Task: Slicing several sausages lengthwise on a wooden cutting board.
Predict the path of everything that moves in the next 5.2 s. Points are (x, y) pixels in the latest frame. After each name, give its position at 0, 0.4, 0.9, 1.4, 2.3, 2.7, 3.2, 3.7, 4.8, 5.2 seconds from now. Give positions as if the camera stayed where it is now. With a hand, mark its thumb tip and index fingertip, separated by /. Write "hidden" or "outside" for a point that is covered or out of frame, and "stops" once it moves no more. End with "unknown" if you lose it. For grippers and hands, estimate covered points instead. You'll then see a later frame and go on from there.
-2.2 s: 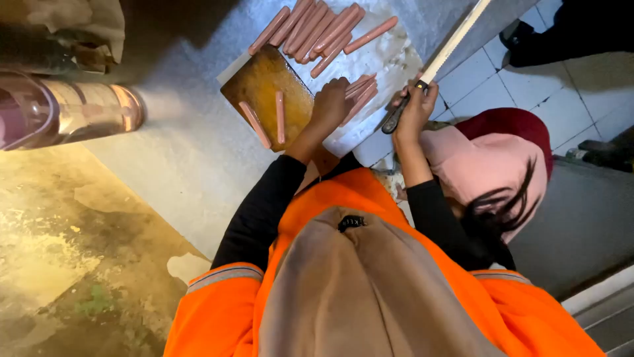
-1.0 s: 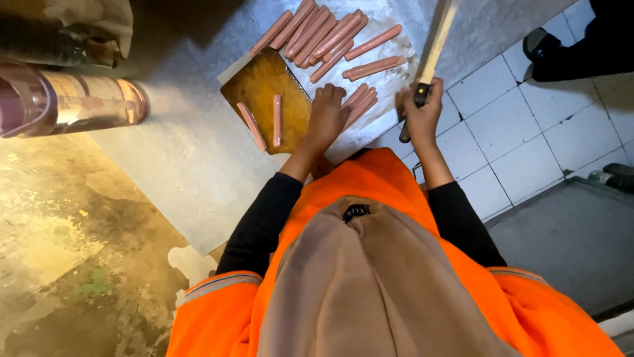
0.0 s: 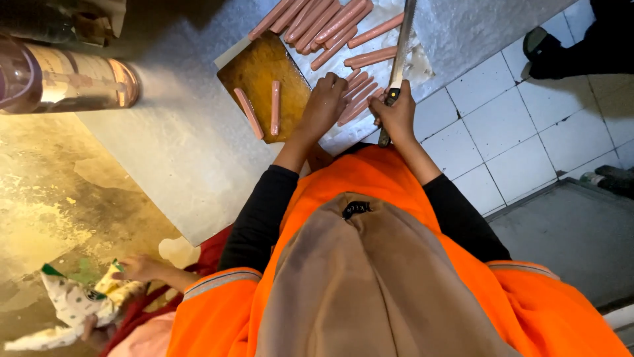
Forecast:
long serrated knife with black handle: (398, 65) (399, 66) (432, 63) (446, 70) (403, 32) (381, 1) (332, 42) (350, 39) (354, 34) (362, 37)
pink sausage: (275, 108) (275, 108) (275, 108) (275, 108) (246, 117) (246, 115) (238, 116) stops
pink sausage: (249, 113) (249, 113) (249, 113) (249, 113) (223, 121) (236, 122) (225, 130) stops
pink sausage: (375, 31) (375, 31) (375, 31) (375, 31) (375, 31) (359, 46) (286, 94) (205, 96) (150, 98) (150, 98)
pink sausage: (270, 19) (270, 19) (270, 19) (270, 19) (270, 19) (270, 19) (270, 19) (270, 19) (243, 11) (196, 65)
sliced sausage strips: (371, 58) (371, 58) (376, 58) (358, 54) (339, 77) stops
left hand: (347, 103)/(346, 89) (344, 90)/(354, 73) (380, 58)/(387, 49) (360, 60)/(361, 54) (256, 116)/(239, 92) (271, 130)/(260, 97) (309, 99)/(297, 81) (233, 69)/(226, 64) (249, 19)/(241, 7) (204, 71)/(204, 59)
right hand: (373, 99)/(388, 93) (376, 101)/(387, 94) (403, 97)/(411, 91) (417, 95)/(425, 92) (371, 67)/(392, 46) (371, 47)/(383, 32) (309, 103)/(329, 93) (334, 85)/(341, 80) (337, 79)/(342, 74) (345, 77)/(350, 71)

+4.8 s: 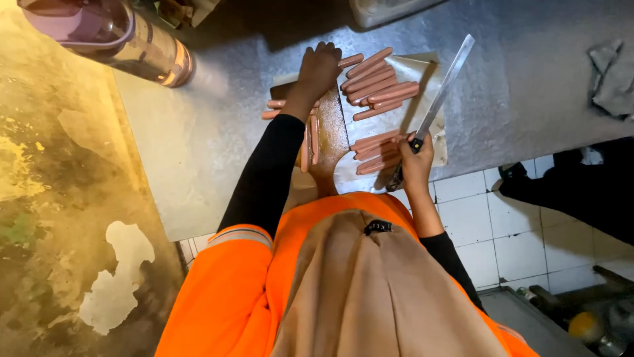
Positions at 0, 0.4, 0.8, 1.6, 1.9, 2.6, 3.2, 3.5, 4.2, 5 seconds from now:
pink sausage: (343, 62) (297, 89) stops
bunch of pink sausages: (369, 69) (369, 69) (373, 62) (365, 64) (368, 43) (369, 57) (370, 58) (342, 37) (310, 81) (297, 81)
left hand: (339, 69)/(337, 58) (287, 94)/(290, 85) (370, 64)/(367, 54) (365, 74)/(361, 67) (369, 55)/(369, 46) (363, 67)/(370, 52) (358, 74)/(368, 60) (345, 62)/(346, 37) (317, 97)/(311, 64) (358, 74)/(356, 59)

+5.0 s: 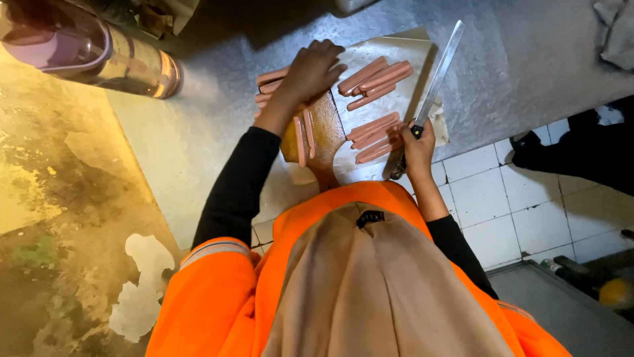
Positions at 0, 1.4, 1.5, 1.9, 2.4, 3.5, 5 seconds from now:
long serrated knife with black handle: (428, 101) (435, 102) (435, 102) (425, 102) (419, 104) (331, 180) (329, 187)
pink sausage: (309, 134) (309, 134) (309, 134) (309, 134) (309, 134) (279, 173) (289, 161)
pink sausage: (363, 74) (379, 67) (366, 61) (301, 91) (294, 100) (293, 112) (293, 112)
left hand: (344, 65)/(342, 50) (365, 79)/(371, 68) (352, 73)/(350, 68) (291, 102)/(292, 78) (296, 118)/(286, 101) (312, 167)/(307, 143) (324, 168)/(312, 141)
right hand: (404, 130)/(411, 126) (412, 130)/(416, 126) (410, 130)/(417, 127) (402, 130)/(409, 127) (401, 132)/(401, 127) (343, 208)/(339, 198) (334, 211)/(334, 196)

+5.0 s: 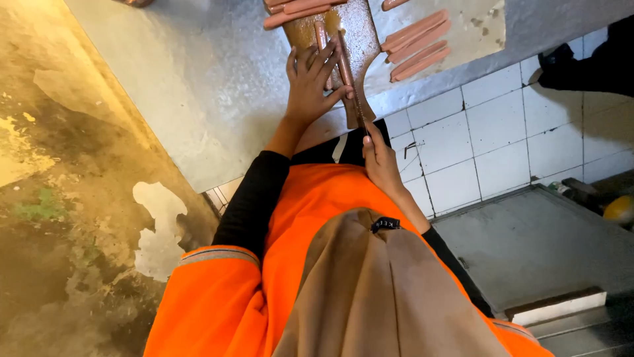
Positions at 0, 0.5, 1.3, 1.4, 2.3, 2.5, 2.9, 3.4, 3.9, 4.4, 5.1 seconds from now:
long serrated knife with black handle: (361, 112) (362, 114) (359, 100) (359, 101) (360, 111) (358, 109) (353, 104) (354, 101) (370, 123) (383, 100) (362, 108)
right hand: (367, 141)/(365, 123) (367, 141)/(370, 144) (366, 127)/(368, 125) (365, 128)/(367, 128) (366, 142)/(371, 146) (363, 137)/(367, 141) (358, 130)/(366, 131) (360, 125)/(373, 123) (382, 153)/(390, 158) (384, 141)/(382, 136) (368, 142)/(368, 134)

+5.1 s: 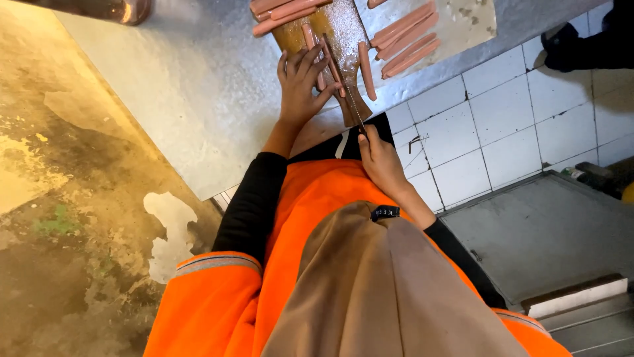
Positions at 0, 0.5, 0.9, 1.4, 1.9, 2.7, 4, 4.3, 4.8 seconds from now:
long serrated knife with black handle: (354, 105) (354, 106) (347, 96) (346, 94) (345, 94) (352, 106) (378, 77) (423, 55) (429, 35)
pink sausage: (334, 71) (334, 71) (332, 69) (333, 69) (332, 71) (336, 75) (347, 75) (355, 71) (377, 71)
left hand: (342, 85)/(329, 60) (342, 84)/(328, 58) (342, 84)/(328, 57) (342, 83)/(328, 59) (341, 84)/(329, 59) (344, 87)/(328, 61) (339, 74)/(338, 65) (346, 71)/(342, 67) (376, 76)/(370, 57)
right hand: (362, 139)/(362, 131) (360, 138)/(366, 140) (356, 130)/(362, 127) (353, 127)/(361, 124) (350, 126)/(363, 119) (364, 137)/(374, 137) (395, 120)/(398, 123) (426, 103)/(423, 111) (406, 84)/(417, 83)

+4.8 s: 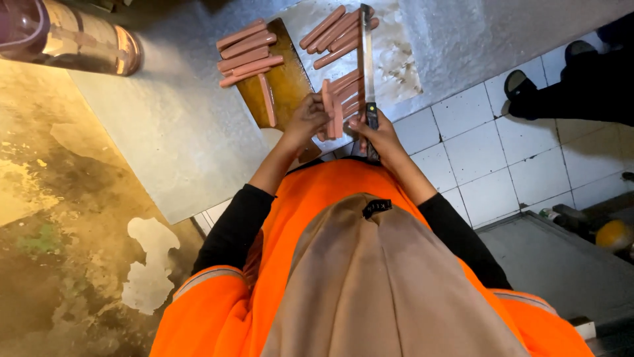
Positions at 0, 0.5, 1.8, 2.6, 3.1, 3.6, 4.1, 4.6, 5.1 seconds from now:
long serrated knife with black handle: (369, 84) (391, 68) (384, 66) (393, 66) (410, 61) (343, 104) (318, 136) stops
pink sausage: (331, 111) (327, 98) (338, 106) (351, 93) (354, 79) (355, 93) stops
pink sausage: (267, 100) (267, 100) (267, 100) (267, 100) (267, 100) (279, 103) (289, 117) (294, 112) (296, 111)
sliced sausage strips: (347, 81) (347, 81) (347, 81) (347, 71) (352, 63) (349, 72) stops
left hand: (331, 116)/(327, 101) (327, 104)/(325, 84) (331, 101)/(327, 98) (342, 93)/(359, 72) (339, 93)/(342, 65) (300, 111)/(283, 86) (306, 125)/(294, 97) (311, 127)/(296, 96) (312, 127)/(297, 97)
right hand: (353, 122)/(364, 122) (358, 105)/(372, 104) (355, 110)/(369, 106) (367, 105)/(377, 103) (379, 89)/(392, 88) (345, 151)/(342, 150) (330, 171)/(333, 160) (329, 174)/(335, 163) (329, 172)/(340, 170)

